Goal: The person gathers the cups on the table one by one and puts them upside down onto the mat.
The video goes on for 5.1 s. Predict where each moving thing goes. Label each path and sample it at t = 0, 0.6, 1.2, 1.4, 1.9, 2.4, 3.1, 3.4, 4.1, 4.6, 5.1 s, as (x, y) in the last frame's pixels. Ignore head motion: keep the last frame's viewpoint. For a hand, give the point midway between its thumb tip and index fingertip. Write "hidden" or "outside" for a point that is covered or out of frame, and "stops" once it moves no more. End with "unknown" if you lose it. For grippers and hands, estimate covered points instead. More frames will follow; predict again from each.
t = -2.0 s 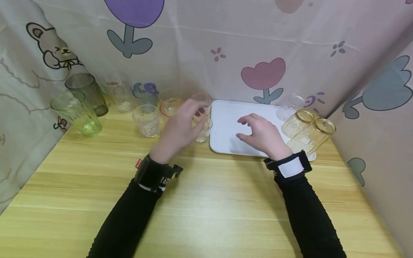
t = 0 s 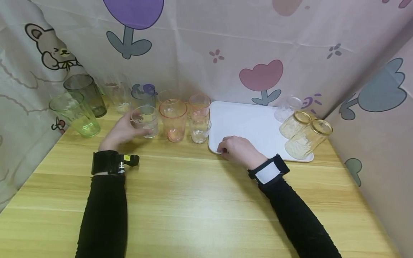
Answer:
clear faceted tumbler: (146, 122) (144, 118) (142, 100) (145, 94) (164, 90) (197, 100) (224, 116) (224, 116) (245, 101) (261, 99) (271, 94)
left hand: (146, 120) (145, 118) (140, 97) (142, 92) (159, 88) (194, 99) (222, 113) (221, 114) (227, 125) (227, 149) (225, 156)
right hand: (223, 155) (224, 155) (224, 155) (224, 155) (223, 155) (225, 121) (230, 118) (231, 118) (255, 106) (265, 98) (278, 85)

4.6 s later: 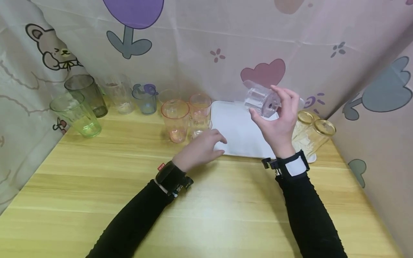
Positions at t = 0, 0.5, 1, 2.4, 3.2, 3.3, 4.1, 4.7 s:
clear faceted tumbler: (262, 99) (272, 93) (269, 100) (266, 109) (270, 109) stops
left hand: (228, 149) (226, 156) (224, 154) (224, 154) (204, 117) (199, 114) (169, 109) (174, 118)
right hand: (266, 98) (280, 84) (275, 92) (273, 91) (248, 109) (246, 114) (218, 151) (219, 155)

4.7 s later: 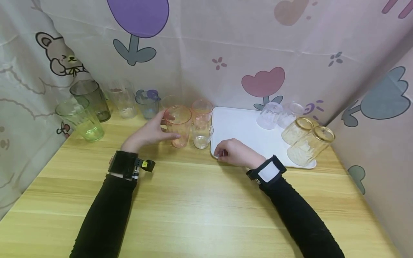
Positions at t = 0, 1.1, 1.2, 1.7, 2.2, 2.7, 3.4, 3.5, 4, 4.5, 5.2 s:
tall pink glass: (179, 127) (174, 125) (173, 123) (173, 114) (187, 110) (208, 117) (218, 115) (224, 113) (255, 111) (267, 114) (275, 121)
left hand: (177, 122) (172, 117) (169, 114) (166, 106) (180, 108) (199, 116) (210, 124) (215, 130) (226, 153) (232, 161) (227, 161)
right hand: (220, 159) (220, 160) (220, 160) (220, 160) (219, 137) (224, 124) (237, 117) (245, 112) (271, 96) (277, 96) (283, 103)

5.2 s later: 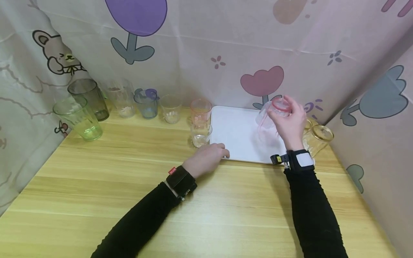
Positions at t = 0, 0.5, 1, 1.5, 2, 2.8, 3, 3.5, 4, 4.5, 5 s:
tall pink glass: (274, 120) (273, 123) (273, 124) (273, 125) (275, 128) stops
small clear mug: (201, 135) (201, 135) (201, 135) (201, 135) (201, 135) (201, 135) (201, 135) (201, 135) (200, 137) (200, 132) (198, 123)
left hand: (226, 160) (226, 160) (226, 159) (226, 159) (230, 143) (201, 115) (200, 119) (199, 131) (203, 133) (202, 129) (202, 120)
right hand: (282, 102) (282, 105) (285, 108) (286, 107) (275, 101) (219, 137) (215, 149) (217, 160) (218, 159) (217, 158) (218, 138)

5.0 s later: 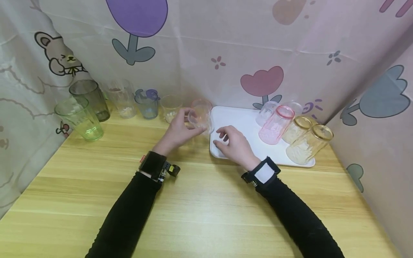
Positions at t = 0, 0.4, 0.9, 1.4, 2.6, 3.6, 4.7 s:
small clear mug: (200, 122) (209, 120) (219, 121) (221, 121) (259, 119) (274, 147) (277, 148)
left hand: (202, 120) (205, 117) (212, 123) (213, 124) (223, 148) (219, 159) (218, 159)
right hand: (219, 138) (226, 120) (226, 119) (227, 119) (258, 114) (278, 140) (281, 145)

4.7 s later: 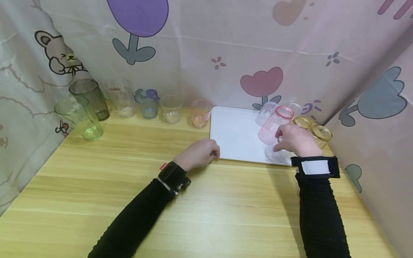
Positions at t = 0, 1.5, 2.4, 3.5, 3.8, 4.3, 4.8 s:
small pink mug: (201, 113) (200, 112) (203, 108) (215, 103) (223, 104) (232, 110) (232, 112)
left hand: (218, 159) (199, 113) (201, 111) (206, 102) (217, 101) (225, 105) (228, 109)
right hand: (280, 145) (229, 145) (223, 158) (232, 127) (240, 117) (240, 117) (237, 118)

